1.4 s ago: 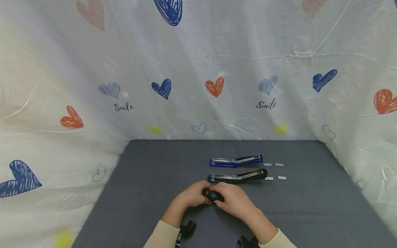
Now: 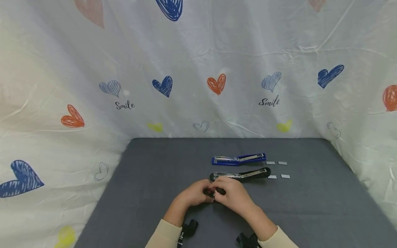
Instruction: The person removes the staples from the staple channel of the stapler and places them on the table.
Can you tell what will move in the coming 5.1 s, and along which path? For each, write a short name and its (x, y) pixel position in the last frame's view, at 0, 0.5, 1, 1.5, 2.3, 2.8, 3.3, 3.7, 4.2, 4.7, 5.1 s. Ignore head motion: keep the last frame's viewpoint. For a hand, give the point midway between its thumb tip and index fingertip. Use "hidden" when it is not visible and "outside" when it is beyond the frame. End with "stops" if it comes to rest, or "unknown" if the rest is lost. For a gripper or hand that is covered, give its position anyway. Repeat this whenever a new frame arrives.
black stapler: (218, 193) (222, 198) (230, 200) (237, 199) (240, 198) (239, 198) (226, 200) stops
right hand: (210, 191) (215, 189) (234, 190) (256, 188) (261, 191) (237, 182) (225, 197) (229, 202) (229, 201) (227, 199) (225, 196)

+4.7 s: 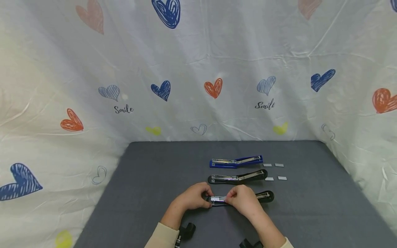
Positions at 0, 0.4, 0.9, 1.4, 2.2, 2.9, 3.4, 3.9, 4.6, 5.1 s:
black stapler: (224, 202) (223, 203) (237, 201) stops
silver staple strip: (221, 198) (221, 198) (228, 191) (248, 186) (279, 188) (273, 204) stops
right hand: (225, 201) (223, 198) (231, 191) (251, 185) (282, 188) (276, 202) (276, 204) (271, 189) (255, 174) (242, 177)

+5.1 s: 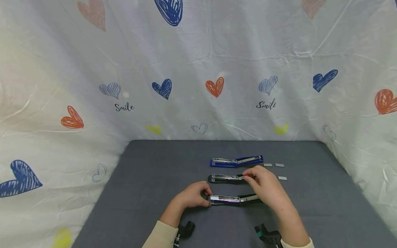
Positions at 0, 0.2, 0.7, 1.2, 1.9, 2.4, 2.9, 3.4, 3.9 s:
black stapler: (238, 200) (238, 200) (230, 201) (220, 201) (217, 202) (214, 202) (226, 201) (238, 200) (238, 200)
silver staple strip: (214, 198) (214, 198) (214, 198) (214, 198) (213, 198) (212, 196) (218, 191) (231, 183) (250, 178)
right hand: (243, 177) (238, 179) (222, 192) (218, 202) (215, 200) (212, 196) (218, 192) (232, 184) (251, 179)

